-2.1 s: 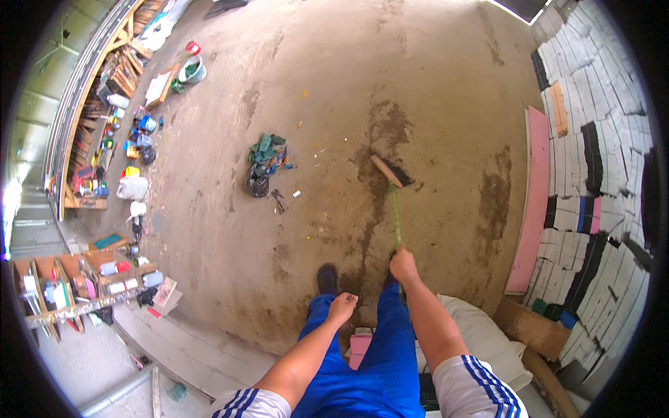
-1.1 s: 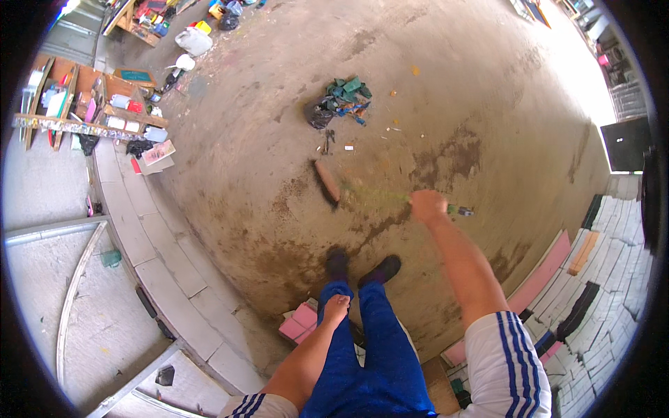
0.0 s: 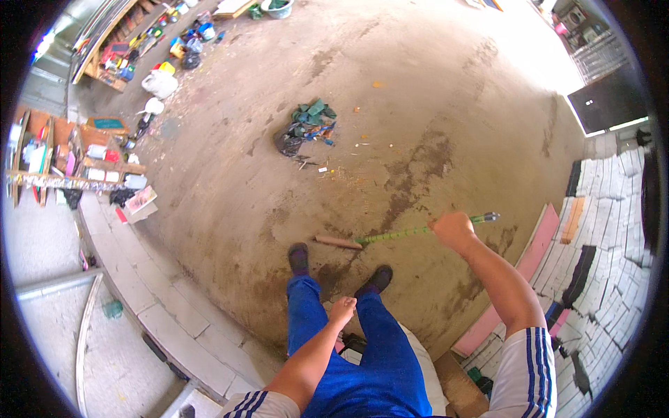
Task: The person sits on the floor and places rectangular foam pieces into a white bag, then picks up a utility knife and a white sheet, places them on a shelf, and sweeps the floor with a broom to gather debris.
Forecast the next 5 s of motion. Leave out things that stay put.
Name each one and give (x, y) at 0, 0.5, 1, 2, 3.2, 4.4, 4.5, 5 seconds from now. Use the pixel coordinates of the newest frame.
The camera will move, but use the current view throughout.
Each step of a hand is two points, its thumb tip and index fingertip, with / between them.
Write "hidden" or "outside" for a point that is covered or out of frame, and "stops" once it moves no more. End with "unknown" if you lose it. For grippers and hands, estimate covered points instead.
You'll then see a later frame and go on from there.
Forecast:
broom with green handle: (392, 235) (400, 179) (443, 262) (460, 286) (463, 216) (429, 173) (434, 172) (507, 146)
left hand: (355, 299)/(355, 301) (307, 277)/(306, 281) (281, 260)/(278, 264) (323, 273)/(318, 275) (399, 273)/(391, 275) (390, 249)/(383, 252) (394, 248)/(387, 251) (437, 242)/(430, 247)
right hand: (441, 227)/(441, 226) (446, 213)/(447, 204) (418, 313)/(422, 316) (422, 317)/(431, 316) (443, 279)/(450, 268) (441, 234)/(444, 221) (444, 236)/(447, 223) (502, 170)/(500, 172)

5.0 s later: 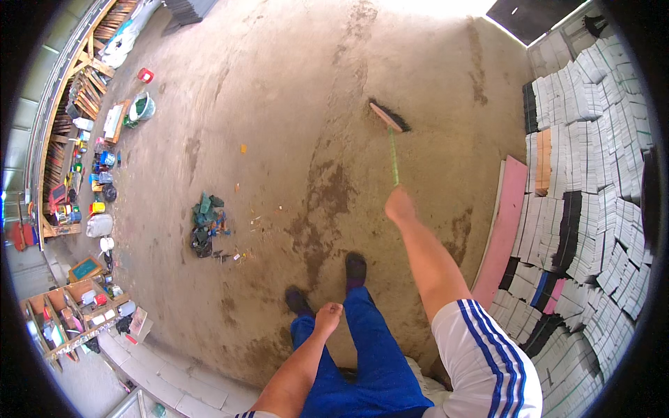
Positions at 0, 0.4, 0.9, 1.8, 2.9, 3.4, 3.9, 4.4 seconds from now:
broom with green handle: (394, 155) (367, 169) (382, 176) (294, 218) (225, 145) (223, 170) (207, 175) (180, 185)
left hand: (341, 306)/(339, 309) (343, 299)/(339, 302) (343, 303)/(339, 306) (326, 306)/(326, 305) (281, 291)/(286, 292) (315, 236)/(320, 241) (301, 241)/(306, 246) (301, 250)/(308, 254)
right hand: (394, 194)/(397, 192) (395, 236)/(398, 216) (420, 237)/(418, 217) (335, 276)/(333, 254) (266, 173)/(262, 158) (277, 176)/(269, 165) (248, 185)/(243, 176) (213, 183)/(209, 181)

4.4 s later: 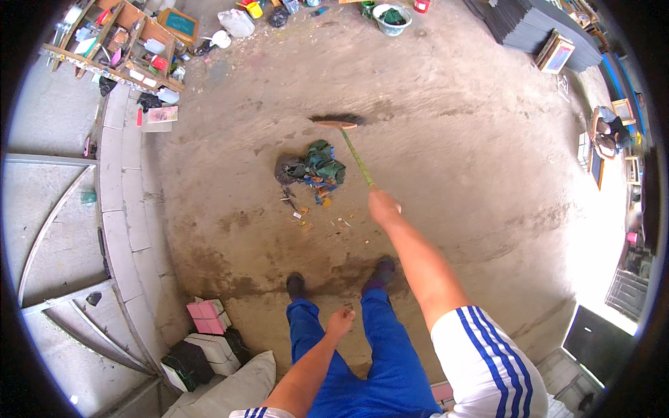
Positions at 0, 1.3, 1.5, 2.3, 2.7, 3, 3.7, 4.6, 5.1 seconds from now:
broom with green handle: (355, 154) (391, 246) (357, 274) (376, 321) (377, 332) (402, 352) (362, 345) (323, 348) (335, 354)
left hand: (353, 311)/(349, 311) (286, 319)/(284, 315) (289, 323)/(286, 318) (300, 340)/(297, 335) (295, 344)/(292, 338) (299, 345)/(296, 339) (286, 343)/(284, 336) (286, 354)/(285, 347) (270, 338)/(267, 333)
right hand: (377, 202)/(375, 189) (376, 300)/(387, 285) (346, 328)/(354, 315) (337, 371)/(352, 362) (342, 365)/(354, 358) (356, 381)/(371, 376) (319, 365)/(333, 362) (284, 365)/(297, 361) (299, 365)/(309, 360)

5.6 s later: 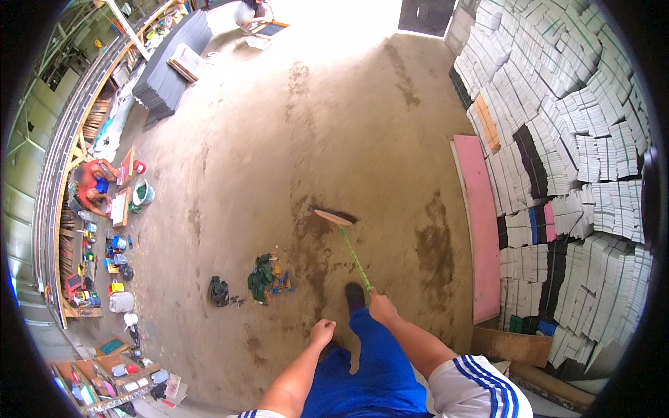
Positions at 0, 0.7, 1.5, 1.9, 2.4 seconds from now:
broom with green handle: (353, 254) (362, 180) (336, 97) (394, 84) (404, 74)
left hand: (334, 322)/(332, 324) (340, 232)/(338, 238) (331, 154)/(329, 162) (354, 116)/(353, 123) (359, 99)/(356, 106)
right hand: (375, 304)/(375, 290) (397, 222)/(399, 221) (364, 109)/(365, 113) (424, 96)/(423, 98) (426, 82)/(426, 85)

